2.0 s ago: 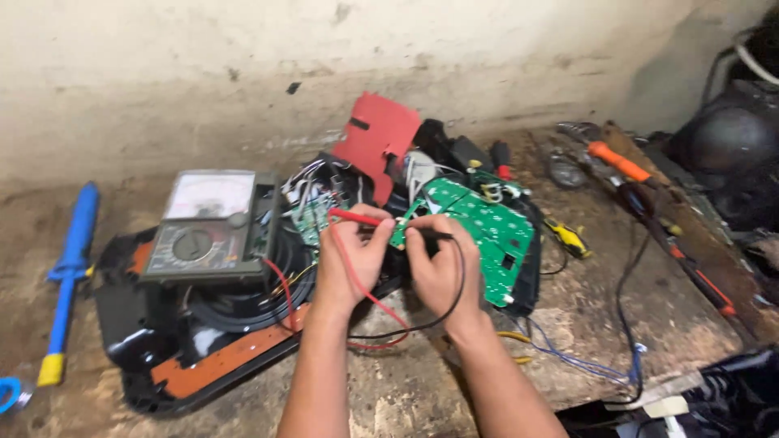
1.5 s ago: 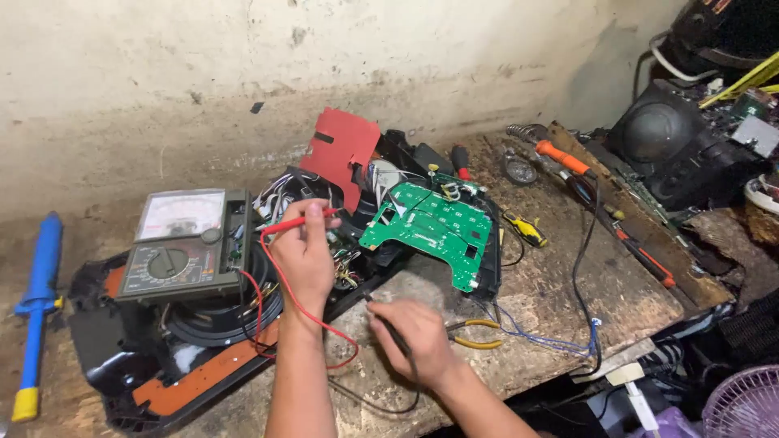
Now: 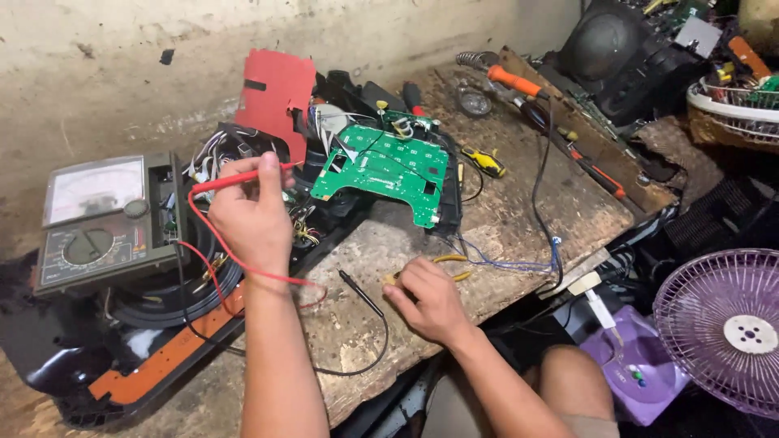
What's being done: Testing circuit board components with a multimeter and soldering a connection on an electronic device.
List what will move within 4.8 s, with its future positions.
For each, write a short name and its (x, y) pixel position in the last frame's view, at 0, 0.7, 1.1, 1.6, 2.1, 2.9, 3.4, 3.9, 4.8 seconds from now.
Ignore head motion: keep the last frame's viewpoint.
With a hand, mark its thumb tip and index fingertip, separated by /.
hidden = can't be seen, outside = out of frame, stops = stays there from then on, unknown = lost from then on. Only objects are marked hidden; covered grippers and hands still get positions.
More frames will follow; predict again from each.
red multimeter probe: (240, 179) (280, 188) (323, 234) stops
blue solder wire spool: outside outside outside outside outside (405, 300) (273, 216) (273, 231) (280, 229)
orange-handled soldering iron: (502, 75) (502, 75) (502, 75) hidden hidden (448, 243) (431, 146) (442, 183) (440, 192)
left hand: (267, 156)/(270, 160) (280, 171)/(274, 158) (288, 296)/(286, 248) outside outside (409, 293)/(406, 280) (288, 194)/(288, 189) (276, 198)/(273, 203) (284, 198)/(282, 205)
right hand: (384, 285)/(401, 293) (383, 291)/(400, 299) (477, 294)/(467, 282) unknown

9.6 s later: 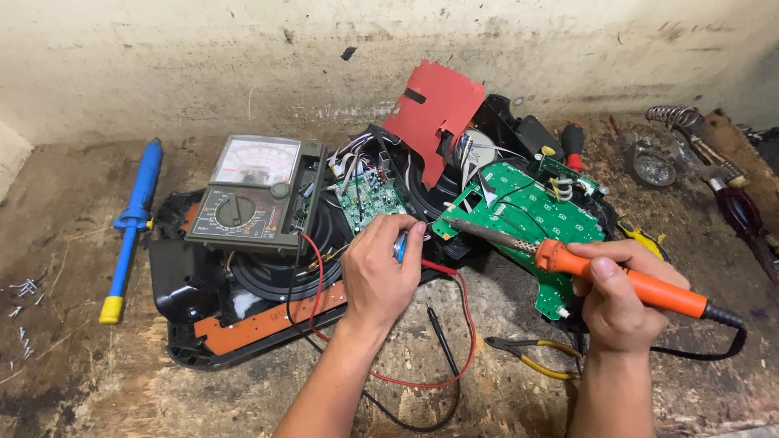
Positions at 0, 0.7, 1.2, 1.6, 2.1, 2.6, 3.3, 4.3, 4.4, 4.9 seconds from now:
blue solder wire spool: (400, 247) (403, 245) (400, 244) (401, 246) (378, 242) (394, 247) stops
orange-handled soldering iron: (556, 257) (552, 263) (550, 268) (549, 267) (550, 268) (549, 268) (549, 270) (550, 271) (548, 272) (567, 248)
left hand: (419, 226)/(415, 228) (420, 225)/(416, 227) (413, 228)/(412, 226) (414, 229)/(412, 228) (390, 222)/(390, 218) (409, 228)/(408, 232) (406, 226)/(401, 225) stops
right hand: (598, 264)/(581, 248) (589, 274)/(578, 253) (585, 283)/(575, 258) (584, 284)/(574, 256) (585, 284)/(574, 260) (582, 285)/(573, 259) (583, 287)/(573, 262) (581, 288)/(572, 264) (578, 288)/(569, 267) (603, 254)/(582, 240)

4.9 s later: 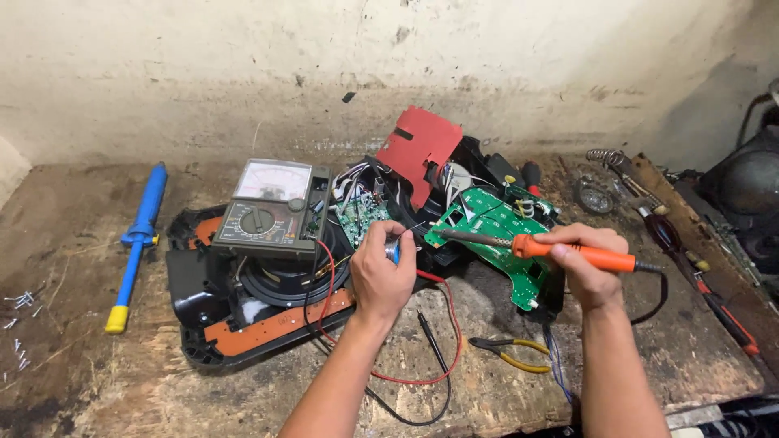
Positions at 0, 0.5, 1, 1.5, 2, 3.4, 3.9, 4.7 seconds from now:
orange-handled soldering iron: (531, 247) (529, 247) (526, 257) (525, 258) (526, 259) (526, 261) (524, 260) (536, 263)
right hand: (557, 249)/(541, 241) (557, 251)/(541, 240) (552, 266)/(537, 252) (552, 264)/(539, 252) (551, 266)/(539, 253) (552, 263)/(540, 253) (550, 263)/(539, 255) (565, 268)/(553, 257)

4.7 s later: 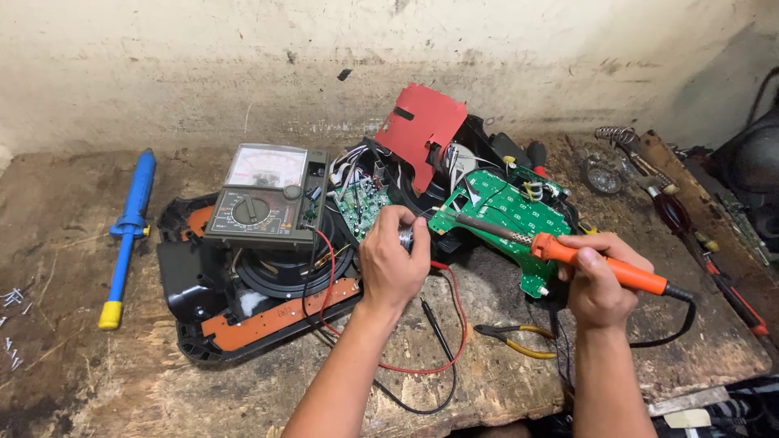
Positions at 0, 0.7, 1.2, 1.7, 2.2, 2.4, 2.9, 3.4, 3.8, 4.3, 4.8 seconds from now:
blue solder wire spool: (407, 238) (418, 242) (419, 242) (422, 243) (422, 243) (420, 243) (424, 243) (421, 242) stops
orange-handled soldering iron: (549, 248) (547, 253) (547, 254) (546, 255) (545, 256) (545, 257) stops
left hand: (419, 221)/(414, 225) (429, 225)/(425, 225) (430, 226)/(425, 226) (431, 228)/(427, 227) (432, 227)/(428, 227) (430, 227)/(428, 225) (434, 228)/(431, 228) (432, 227)/(432, 226) (431, 228)/(431, 226) (430, 228)/(431, 227) (423, 230)/(421, 233)
right hand: (581, 253)/(567, 242) (580, 258)/(564, 246) (580, 259)/(563, 247) (578, 261)/(564, 249) (577, 263)/(562, 251) (577, 266)/(561, 251) (575, 270)/(560, 253) stops

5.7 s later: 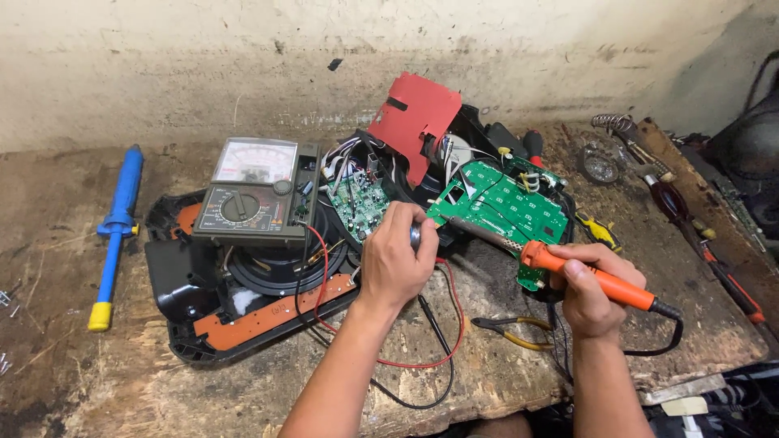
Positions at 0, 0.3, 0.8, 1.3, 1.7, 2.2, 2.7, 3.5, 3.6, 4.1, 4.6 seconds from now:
blue solder wire spool: (415, 236) (401, 230) (408, 341) (167, 392) stops
orange-handled soldering iron: (539, 257) (539, 255) (543, 246) (534, 239) (538, 253) (537, 257) (548, 248) (542, 244) (542, 253) stops
blue desoldering pump with yellow cap: (117, 230) (117, 230) (117, 230) (117, 230) (94, 230) outside outside outside outside (126, 177) (83, 178)
left hand: (426, 221)/(422, 225) (413, 215)/(410, 215) (419, 352)/(394, 328) (107, 328)/(40, 322) (57, 309)/(48, 316) outside outside outside outside (89, 128)/(53, 129) (21, 125)/(3, 148)
right hand: (570, 266)/(556, 250) (571, 267)/(557, 250) (569, 256)/(555, 242) (567, 246)/(547, 238) (561, 261)/(553, 247) (564, 265)/(556, 249) (557, 264)/(556, 240) (569, 260)/(556, 240) (569, 265)/(560, 242) (574, 265)/(559, 249) (577, 267)/(566, 248)

